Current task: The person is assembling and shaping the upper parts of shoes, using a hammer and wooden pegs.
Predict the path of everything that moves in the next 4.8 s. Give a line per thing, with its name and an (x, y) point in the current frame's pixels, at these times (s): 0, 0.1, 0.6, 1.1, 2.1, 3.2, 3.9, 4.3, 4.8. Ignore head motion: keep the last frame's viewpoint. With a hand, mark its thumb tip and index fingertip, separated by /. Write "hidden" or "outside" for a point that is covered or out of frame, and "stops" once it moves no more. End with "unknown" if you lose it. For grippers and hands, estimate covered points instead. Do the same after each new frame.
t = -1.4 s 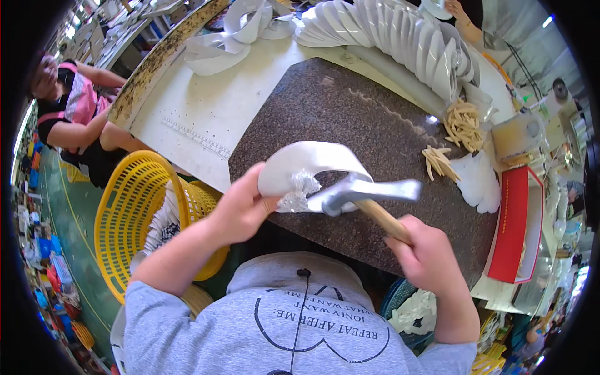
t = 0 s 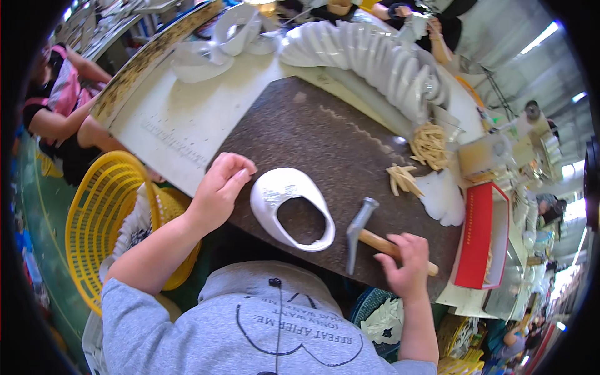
hammer with wooden handle: (380, 244) (394, 247) stops
white glossy shoe upper: (292, 206) (292, 206) (467, 106) (433, 85) (422, 95) stops
white glossy shoe upper: (235, 29) (235, 29) (235, 29) (235, 29) (239, 27) (316, 173) (305, 158) stops
left hand: (244, 171)/(249, 167) (248, 174)/(252, 168) (369, 122)/(380, 112) (406, 89)/(411, 86) (253, 45)/(239, 35) (280, 184)/(304, 176) (284, 219)/(306, 185) (390, 230)/(413, 214) (428, 229)/(441, 214)
right hand: (374, 258)/(387, 241) (337, 261)/(349, 237) (452, 129)/(457, 124) (435, 121)/(440, 112) (364, 211)/(376, 175) (328, 195)/(337, 185) (443, 213)/(444, 211) (424, 215)/(429, 212) (448, 228)/(451, 223)

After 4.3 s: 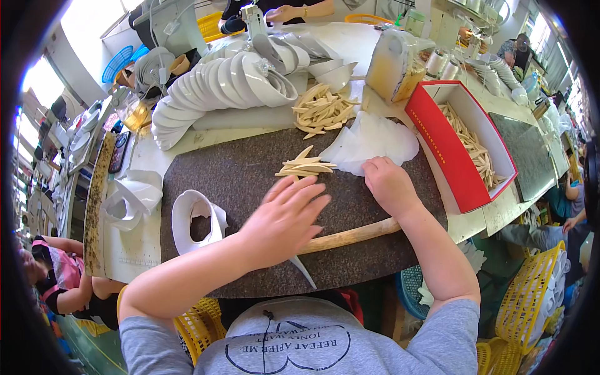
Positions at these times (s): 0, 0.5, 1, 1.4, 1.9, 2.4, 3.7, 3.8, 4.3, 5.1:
white glossy shoe upper: (198, 221) (198, 221) (198, 221) (198, 221) (198, 221) (198, 221) (208, 246) (205, 248) (204, 246) (200, 252)
white crescent-shaped heel insert: hidden hidden (401, 142) (431, 133) (400, 197) (330, 211) (267, 259) (264, 240) stops
left hand: (314, 229)/(325, 199) (378, 190)/(382, 163) (388, 190)/(387, 162) (392, 190)/(387, 162) (313, 224)/(316, 182) (209, 277)/(199, 246) (237, 279)/(237, 270) (237, 279)/(234, 272) (236, 278)/(225, 286) (238, 277)/(228, 284)
right hand: (366, 178)/(369, 171) (407, 167)/(408, 160) (414, 154)/(415, 148) (455, 142)/(457, 144) (428, 193)/(420, 185) (334, 207)/(323, 194) (272, 235)/(259, 224) (267, 226)/(250, 213) (242, 263)/(237, 252) (242, 259)/(237, 249)

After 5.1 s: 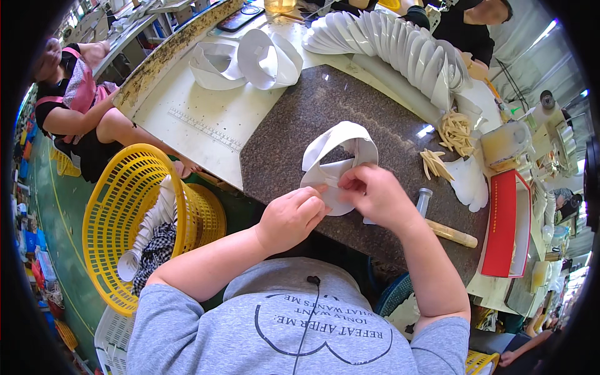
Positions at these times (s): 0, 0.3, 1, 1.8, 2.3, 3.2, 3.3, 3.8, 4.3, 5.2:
white glossy shoe upper: (338, 165) (340, 163) (339, 161) (363, 166) (383, 160) (383, 160) (383, 160) (385, 96) (362, 171) (363, 182)
white crescent-shaped heel insert: (369, 220) (369, 220) (369, 220) (369, 220) (369, 220) (360, 249) (370, 237) (375, 244) (340, 215) (345, 212)
left hand: (325, 211)/(314, 212) (327, 210)/(316, 210) (325, 208)/(315, 208) (313, 210)/(330, 202) (349, 239)/(364, 225) (344, 258)/(370, 237) (329, 222)/(360, 174) (336, 129)/(355, 103) (326, 238)/(341, 221) (333, 204)/(333, 183)
right hand: (345, 197)/(347, 185) (348, 192)/(349, 183) (357, 206)/(352, 196) (399, 306)/(395, 286) (380, 273)/(383, 262) (387, 227)/(376, 230) (398, 222)/(389, 224) (407, 230)/(395, 228) (380, 211)/(379, 196) (362, 213)/(370, 211)

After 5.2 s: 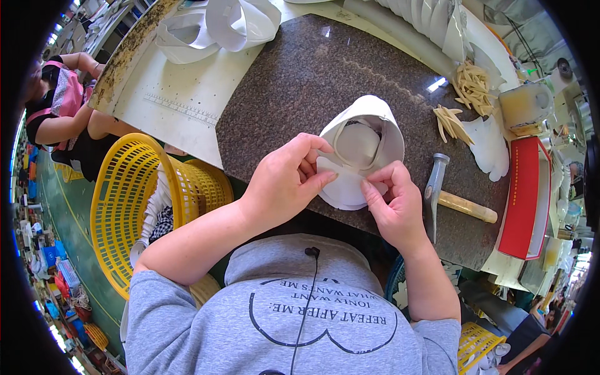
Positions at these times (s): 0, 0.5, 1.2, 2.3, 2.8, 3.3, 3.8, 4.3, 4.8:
white glossy shoe upper: (362, 150) (360, 148) (358, 145) (346, 180) (339, 203) (341, 209) (345, 211) (342, 193) (383, 218)
left hand: (329, 177)/(327, 152) (328, 186)/(330, 156) (343, 238)/(351, 196) (322, 151)/(333, 144) (327, 176)/(329, 140) (318, 134)/(321, 139) (346, 177)/(355, 163) (336, 182)/(343, 164) (343, 199)/(351, 198)
right hand: (365, 185)/(374, 183) (364, 186)/(374, 181) (368, 182)/(374, 174) (370, 157)/(388, 125) (370, 152)/(379, 141) (383, 160)/(391, 139) (386, 171)/(392, 143) (385, 163)/(395, 145) (350, 210)/(347, 201)

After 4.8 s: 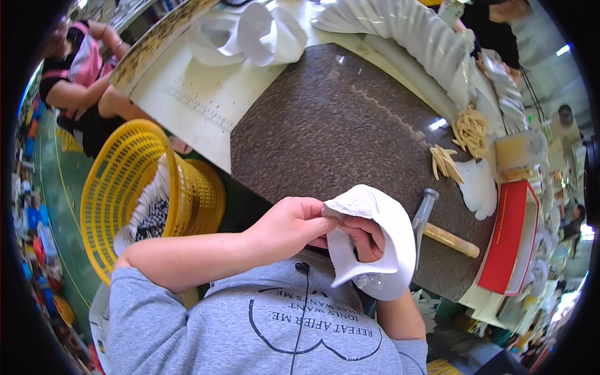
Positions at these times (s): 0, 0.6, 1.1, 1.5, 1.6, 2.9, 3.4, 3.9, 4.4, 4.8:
white glossy shoe upper: (371, 239) (357, 242) (352, 243) (352, 244) (351, 244) (346, 252) (367, 156) (353, 154) (340, 154) (354, 136)
left hand: (337, 218)/(343, 219) (332, 215)/(342, 221) (327, 215)/(336, 212) (329, 212)/(333, 209) (329, 212)/(333, 209) (322, 227)/(332, 202) (341, 230)/(362, 208) (337, 206)/(354, 176) (335, 208)/(346, 184) (344, 198)/(348, 181)
right hand: (342, 229)/(340, 220) (332, 236)/(335, 213) (336, 242)/(341, 215) (331, 240)/(339, 215) (331, 240)/(340, 214) (374, 232)/(390, 217) (382, 171)/(390, 155) (381, 177)/(400, 150) (371, 198)/(392, 169) (447, 171)/(451, 165)

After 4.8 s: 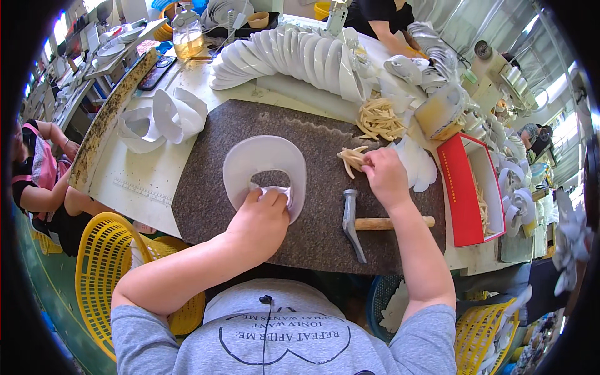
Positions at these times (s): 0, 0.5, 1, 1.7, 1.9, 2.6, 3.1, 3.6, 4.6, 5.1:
white glossy shoe upper: (265, 175) (270, 177) (301, 201) (306, 206) (309, 208) (318, 219) (306, 214) (274, 199) (302, 226) (302, 215)
thin tan wooden peg: (361, 160) (382, 197) (281, 230) hidden hidden hidden hidden hidden (380, 215) (380, 215)
left hand: (276, 229)/(275, 214) (281, 240)/(290, 214) (286, 262)/(292, 242) (290, 263)/(291, 241) (292, 263)/(291, 241) (297, 265)/(297, 248) (291, 264)/(291, 244) (287, 255)/(293, 239) (278, 249)/(286, 217) (294, 241)/(303, 214)
right hand: (366, 167)/(367, 160) (382, 200)/(384, 188) (305, 243)/(303, 233) (307, 232)/(302, 216) (307, 234)/(303, 219) (318, 243)/(315, 225) (324, 256)/(312, 239) (364, 225)/(366, 206) (313, 217)/(313, 215) (324, 210)/(324, 211)

